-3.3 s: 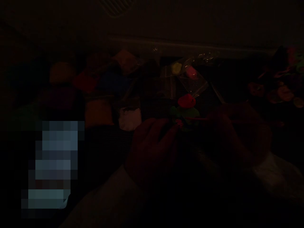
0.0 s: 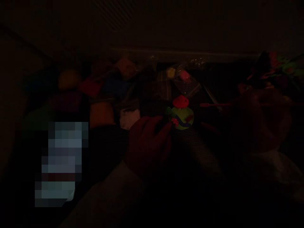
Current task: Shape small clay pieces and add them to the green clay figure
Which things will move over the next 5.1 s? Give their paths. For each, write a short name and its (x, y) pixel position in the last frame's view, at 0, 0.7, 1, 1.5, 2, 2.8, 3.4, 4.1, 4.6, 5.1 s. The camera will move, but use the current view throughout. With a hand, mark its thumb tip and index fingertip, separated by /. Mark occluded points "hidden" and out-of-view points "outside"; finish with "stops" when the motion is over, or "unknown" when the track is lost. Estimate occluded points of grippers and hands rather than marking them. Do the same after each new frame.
thin pink sculpting tool: hidden (224, 110) (224, 112) (224, 115) (222, 115) (220, 115) (222, 115) (219, 115) (220, 116) (279, 112)
green clay figure with red top: (181, 115) (181, 115) (181, 116) (179, 120) stops
left hand: (167, 138)/(171, 124) (169, 138)/(171, 123) (168, 137)/(170, 123) (168, 136)/(166, 121) (167, 131)/(165, 125) (168, 129)/(166, 125) (168, 128)/(166, 125) (167, 127)/(165, 125) (167, 126)/(165, 122) (143, 128)/(143, 121)

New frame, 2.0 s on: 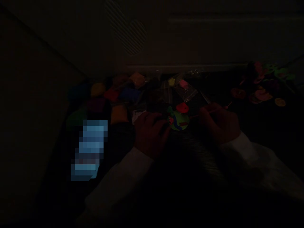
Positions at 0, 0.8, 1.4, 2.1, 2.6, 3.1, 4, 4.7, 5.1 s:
thin pink sculpting tool: (211, 112) (210, 113) (211, 112) (208, 113) (209, 113) (261, 109) (253, 129) (257, 135) (257, 135)
small pink clay piece: hidden hidden hidden hidden hidden (158, 132) (157, 150) outside hidden
left hand: (168, 127)/(167, 123) (169, 126)/(167, 123) (169, 124)/(167, 123) (168, 124)/(167, 123) (168, 123)/(166, 120) (149, 124)/(149, 119) (159, 154)/(159, 142) outside/(155, 227) unknown
right hand: (201, 112)/(200, 113) (201, 111)/(200, 113) (201, 112)/(200, 113) (201, 111)/(198, 114) (200, 112)/(198, 114) (254, 110)/(255, 107) (256, 138)/(258, 129) outside unknown

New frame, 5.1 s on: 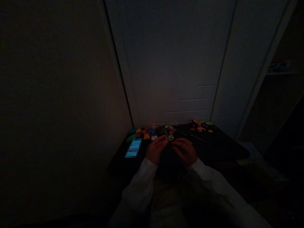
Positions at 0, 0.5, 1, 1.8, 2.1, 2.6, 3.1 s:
left hand: (168, 142)/(166, 136) (169, 141)/(168, 135) (167, 141)/(164, 135) (163, 138)/(165, 137) (163, 136)/(165, 135) (162, 138)/(164, 138) (160, 140)/(160, 140)
right hand: (175, 148)/(173, 143) (171, 145)/(170, 141) (171, 143)/(169, 141) (170, 146)/(169, 142) (169, 141)/(169, 138) (165, 142)/(165, 140) (170, 141)/(171, 139)

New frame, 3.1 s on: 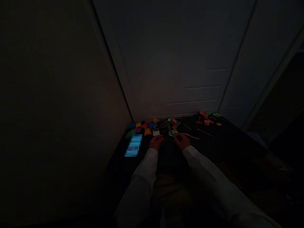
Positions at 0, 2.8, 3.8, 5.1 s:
right hand: (174, 137)/(174, 134) (173, 142)/(174, 139) (180, 140)/(181, 138) (178, 141)/(178, 137)

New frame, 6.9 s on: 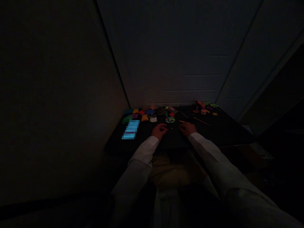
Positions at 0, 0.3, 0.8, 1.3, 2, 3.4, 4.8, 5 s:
small pink clay piece: (172, 129) (172, 129) (172, 129) (172, 129) (177, 126) (179, 124) stops
left hand: (167, 127)/(166, 126) (166, 127)/(166, 125) (165, 126)/(165, 124) (165, 126)/(166, 124) (160, 123)/(160, 122) (157, 122)/(157, 121) (159, 123)/(160, 123) (160, 123)/(160, 123)

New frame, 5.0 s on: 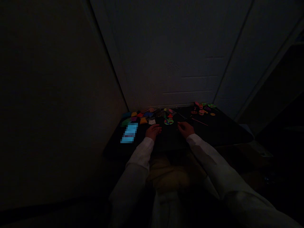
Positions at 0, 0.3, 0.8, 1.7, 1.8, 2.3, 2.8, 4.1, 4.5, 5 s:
small pink clay piece: (178, 126) (178, 125) (178, 125) (172, 133) stops
left hand: (158, 126)/(159, 125) (158, 125)/(159, 125) (159, 126)/(159, 125) (165, 131)/(165, 129) stops
right hand: (178, 126)/(178, 124) (178, 126)/(179, 124) (178, 126)/(178, 124) (175, 131)/(175, 128) (178, 130)/(178, 127) (174, 134)/(174, 131) (173, 134)/(173, 130) (173, 138)/(174, 132) (174, 134)/(175, 130) (173, 134)/(173, 130)

